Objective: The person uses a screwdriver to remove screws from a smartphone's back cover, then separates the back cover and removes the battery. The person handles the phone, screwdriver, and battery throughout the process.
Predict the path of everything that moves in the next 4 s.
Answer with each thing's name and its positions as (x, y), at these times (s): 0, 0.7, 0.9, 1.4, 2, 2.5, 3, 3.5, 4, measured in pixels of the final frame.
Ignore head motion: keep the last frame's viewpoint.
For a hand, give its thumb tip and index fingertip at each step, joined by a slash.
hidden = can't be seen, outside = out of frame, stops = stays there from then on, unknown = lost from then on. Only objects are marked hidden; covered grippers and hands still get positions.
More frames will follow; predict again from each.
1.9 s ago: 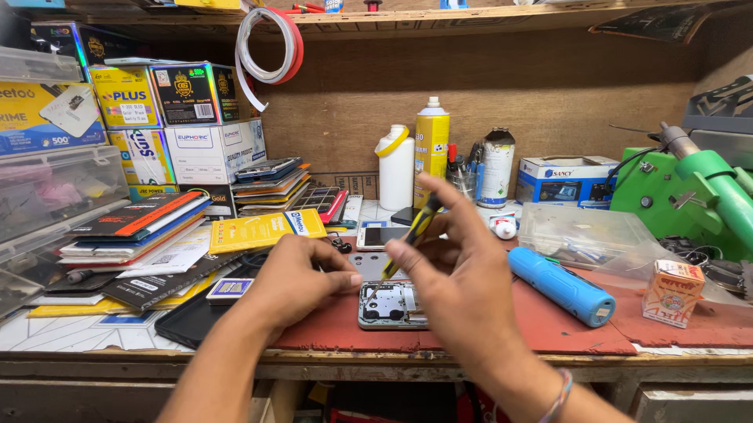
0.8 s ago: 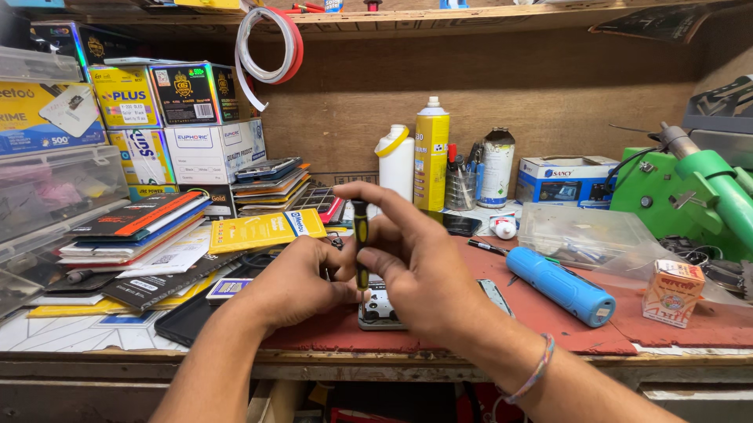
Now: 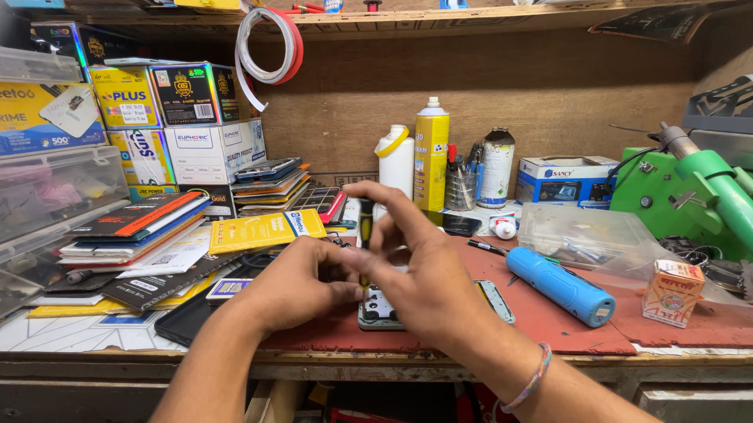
black and yellow screwdriver: (366, 241) (379, 240) (380, 239) (418, 223) (445, 207) (396, 236) (398, 233) (387, 238) (400, 235)
opened smartphone with exposed internals: (386, 309) (394, 307) (394, 307) (426, 305) (426, 305) (406, 306) (412, 307) (403, 309) (406, 309)
left hand: (357, 293)/(362, 291) (348, 314)/(360, 305) (349, 318)/(356, 310) (361, 296)/(356, 297) (369, 245)/(365, 243) (359, 285)/(359, 283) (351, 286)/(355, 286) (357, 290)/(355, 290) (360, 293)/(363, 287)
right hand: (345, 257)/(346, 192) (371, 251)/(371, 179) (364, 259)/(377, 174) (408, 228)/(442, 159) (434, 212)/(468, 150) (380, 244)/(401, 181) (388, 232)/(405, 189) (379, 239)/(388, 188) (391, 236)/(405, 190)

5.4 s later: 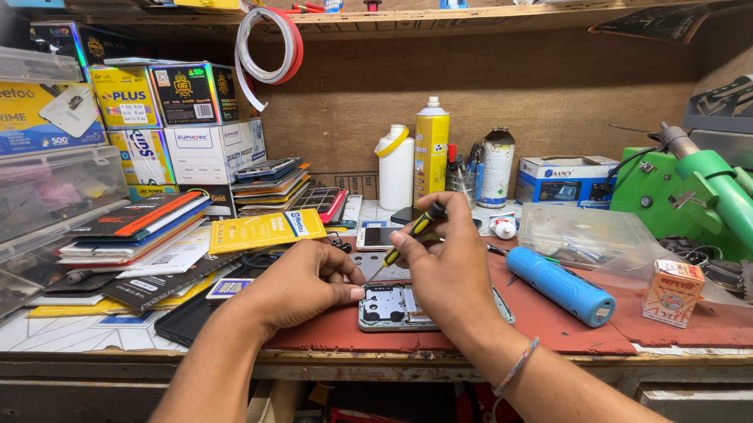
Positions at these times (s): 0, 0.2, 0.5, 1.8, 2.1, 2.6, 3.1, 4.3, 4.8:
black and yellow screwdriver: (407, 237) (403, 239) (370, 225) (364, 227) (362, 227) (369, 226) (372, 225) (471, 171) (466, 181)
opened smartphone with exposed internals: (414, 308) (412, 308) (424, 311) (427, 308) (426, 309) (425, 309) (426, 309) (434, 305) (434, 305)
left hand: (361, 298)/(360, 294) (361, 298)/(360, 294) (361, 298)/(359, 292) (360, 298)/(360, 292) (360, 298)/(358, 292) (362, 297)/(360, 292) (363, 298)/(361, 288) (381, 235)/(371, 236) (371, 257)/(362, 253)
right hand: (397, 233)/(421, 204) (391, 239)/(411, 205) (352, 228)/(351, 176) (349, 227)/(343, 179) (347, 233)/(342, 181) (364, 225)/(346, 170) (360, 230)/(352, 157) (461, 169)/(497, 118) (453, 185)/(487, 127)

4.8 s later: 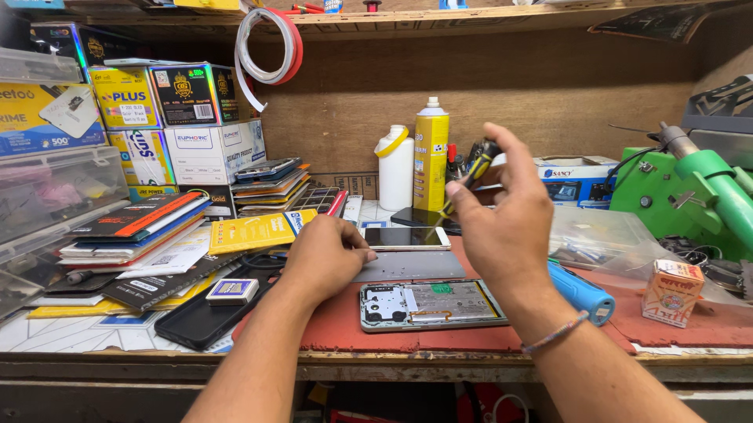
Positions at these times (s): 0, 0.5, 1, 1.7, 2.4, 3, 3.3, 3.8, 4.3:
black and yellow screwdriver: (466, 182) (489, 205) (405, 239) (383, 233) (385, 231) (388, 231) (389, 232) (395, 232) (400, 228)
opened smartphone with exposed internals: (433, 305) (433, 305) (411, 308) (423, 312) (407, 312) (408, 312) (413, 312) stops
left hand: (371, 257)/(362, 253) (376, 232)/(369, 246) (373, 247)/(370, 257) (377, 236)/(368, 259) (357, 243)/(350, 248) (363, 294)/(370, 291) (361, 294)/(374, 290) (364, 301)/(377, 293) (367, 304)/(376, 293)
right hand: (452, 186)/(486, 128) (470, 197)/(509, 148) (392, 241)/(413, 179) (374, 230)/(361, 177) (366, 233)/(372, 179) (367, 239)/(377, 186) (379, 246)/(385, 185) (390, 240)/(408, 174) (399, 236)/(415, 171)

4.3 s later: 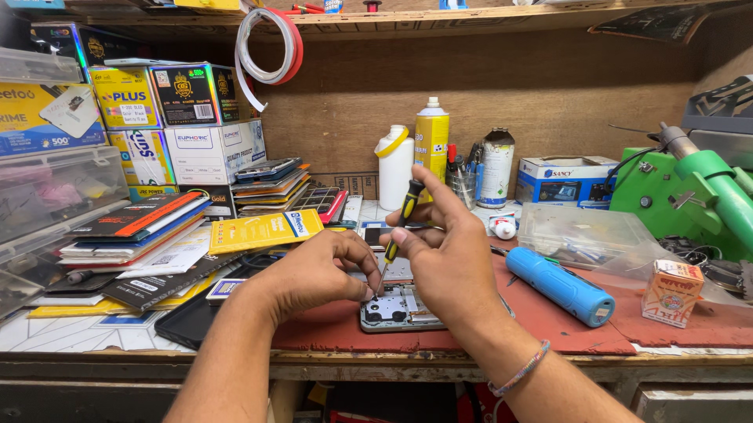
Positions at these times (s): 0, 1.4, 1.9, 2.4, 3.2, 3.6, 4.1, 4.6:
black and yellow screwdriver: (400, 226) (516, 225) (514, 228) (500, 228) stops
opened smartphone with exposed internals: (416, 309) (434, 303) stops
left hand: (367, 302)/(376, 291) (401, 259)/(385, 260) (396, 256)/(382, 259) (399, 252)/(384, 255) (396, 252)/(381, 257) (396, 254)/(381, 259) (396, 253)/(381, 258) (390, 246)/(379, 255)
right hand: (398, 234)/(415, 169) (504, 215)/(522, 170) (500, 220)/(518, 176) (487, 228)/(497, 180) (484, 227)/(501, 178) (480, 232)/(497, 181) (474, 226)/(492, 179) (488, 231)/(501, 182)

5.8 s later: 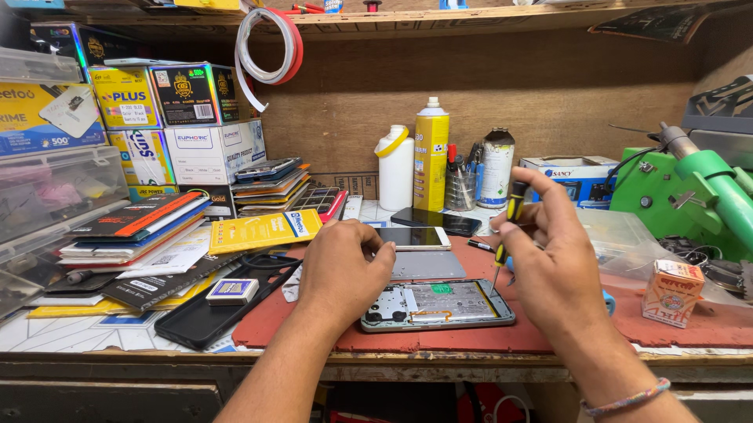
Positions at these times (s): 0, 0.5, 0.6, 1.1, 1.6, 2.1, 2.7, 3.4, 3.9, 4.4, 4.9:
black and yellow screwdriver: (508, 228) (505, 227) (510, 228) (536, 223) (509, 222) (525, 235) stops
left hand: (390, 248)/(379, 259) (387, 244)/(375, 254) (388, 244)/(376, 254) (413, 267)/(399, 265) (457, 284)/(448, 277) (378, 247)/(378, 243) (387, 263)/(392, 254) (378, 261)/(384, 251) (378, 261)/(383, 252) (364, 214)/(354, 200) (336, 203)/(358, 218)
right hand: (500, 222)/(513, 172) (490, 235)/(507, 177) (505, 228)/(511, 170) (527, 215)/(564, 169) (507, 218)/(542, 175) (512, 229)/(536, 180) (512, 231)/(532, 179) (516, 229)/(522, 181) (517, 230)/(533, 183) (500, 234)/(516, 186) (505, 234)/(521, 182)

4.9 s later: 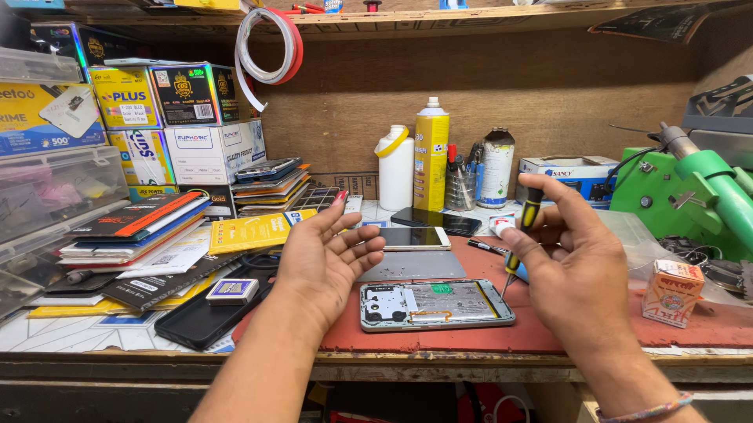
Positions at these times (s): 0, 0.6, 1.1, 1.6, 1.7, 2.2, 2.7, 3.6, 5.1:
black and yellow screwdriver: (521, 236) (514, 236) (511, 234) (516, 234) (514, 234) (517, 235) (518, 233) (554, 223) (541, 249)
opened smartphone with exposed internals: (435, 304) (435, 304) (435, 304) (434, 304) (434, 304) (481, 309) (382, 306) (381, 303) (434, 306)
left hand: (335, 203)/(357, 217) (400, 241)/(387, 253) (409, 249)/(392, 258) (402, 244)/(388, 255) (405, 247)/(389, 258) (485, 284)/(473, 277) (504, 305)/(492, 300) (497, 309)/(490, 294) (416, 273)/(409, 265)
right hand: (504, 234)/(520, 181) (507, 234)/(509, 181) (506, 231)/(507, 176) (494, 233)/(518, 183) (503, 237)/(517, 183) (507, 224)/(521, 179) (503, 226)/(521, 180) (552, 209)/(594, 163) (535, 233)/(560, 192)

